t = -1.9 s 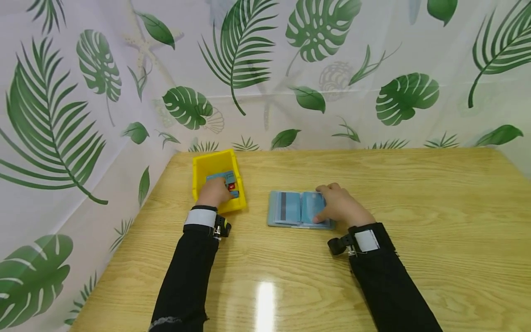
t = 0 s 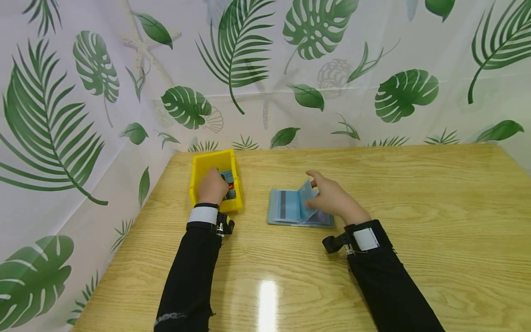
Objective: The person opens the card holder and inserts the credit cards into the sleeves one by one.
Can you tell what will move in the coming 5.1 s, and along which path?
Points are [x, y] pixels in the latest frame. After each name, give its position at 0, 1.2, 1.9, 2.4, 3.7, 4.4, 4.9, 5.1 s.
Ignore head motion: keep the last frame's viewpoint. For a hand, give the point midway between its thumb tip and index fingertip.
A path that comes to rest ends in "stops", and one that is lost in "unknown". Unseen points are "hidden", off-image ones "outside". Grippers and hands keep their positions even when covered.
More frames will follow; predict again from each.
blue credit card: hidden [304, 189] [314, 205] [306, 206] [313, 206] [299, 203] [294, 205] [292, 205]
left hand: [234, 177] [297, 182] [293, 197] stops
right hand: [310, 185] [317, 182] [323, 191] [318, 194] [322, 193] [310, 192] stops

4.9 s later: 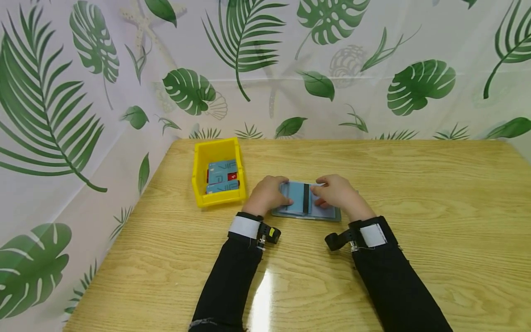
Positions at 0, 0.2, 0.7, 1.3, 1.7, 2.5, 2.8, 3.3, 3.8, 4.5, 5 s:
left hand: [297, 189] [296, 188] [295, 188] [247, 161] [245, 179] [245, 187] [245, 187] [245, 185] [243, 186] stops
right hand: [317, 183] [314, 183] [306, 183] [326, 176] stops

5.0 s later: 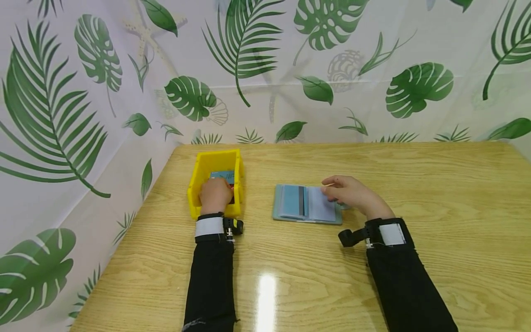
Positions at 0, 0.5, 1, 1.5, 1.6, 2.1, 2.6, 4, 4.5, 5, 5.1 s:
blue credit card: hidden hidden [285, 185] [299, 196] [300, 196] [300, 197] [304, 200] hidden hidden [321, 204] [321, 204]
left hand: [241, 190] [229, 165] [286, 164] [305, 177] [305, 179] [304, 180] [308, 182] [323, 194] [336, 188] [244, 151] [238, 163]
right hand: [325, 184] [325, 184] [326, 186] [328, 189] [328, 189] [328, 191] [327, 192] [330, 194] [334, 193] unknown

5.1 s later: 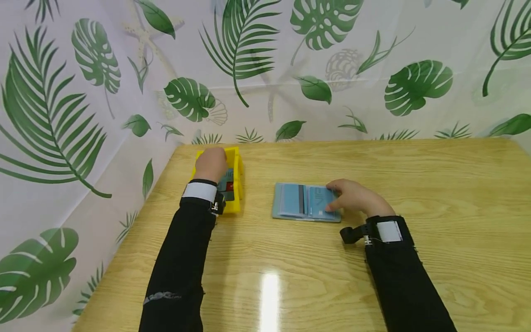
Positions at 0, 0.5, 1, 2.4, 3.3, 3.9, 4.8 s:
blue credit card: hidden hidden [225, 147] [287, 178] [283, 176] [302, 182] [308, 199]
left hand: [237, 164] [239, 180] [232, 155] [289, 178] [286, 176] [301, 176] [304, 200]

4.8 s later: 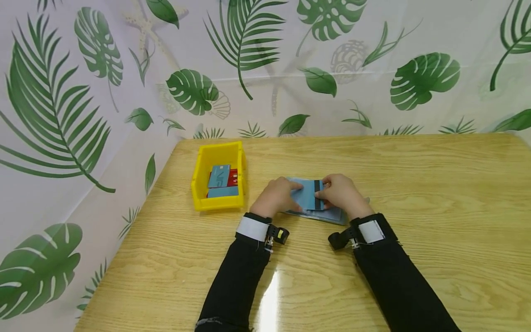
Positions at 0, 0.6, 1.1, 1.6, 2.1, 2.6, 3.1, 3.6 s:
left hand: [308, 195] [310, 195] [297, 179] [295, 168] [314, 192] [315, 194] [315, 192] [302, 135]
right hand: [323, 186] [318, 186] [349, 189] [337, 190] [327, 188] [323, 191] [324, 188] [352, 138]

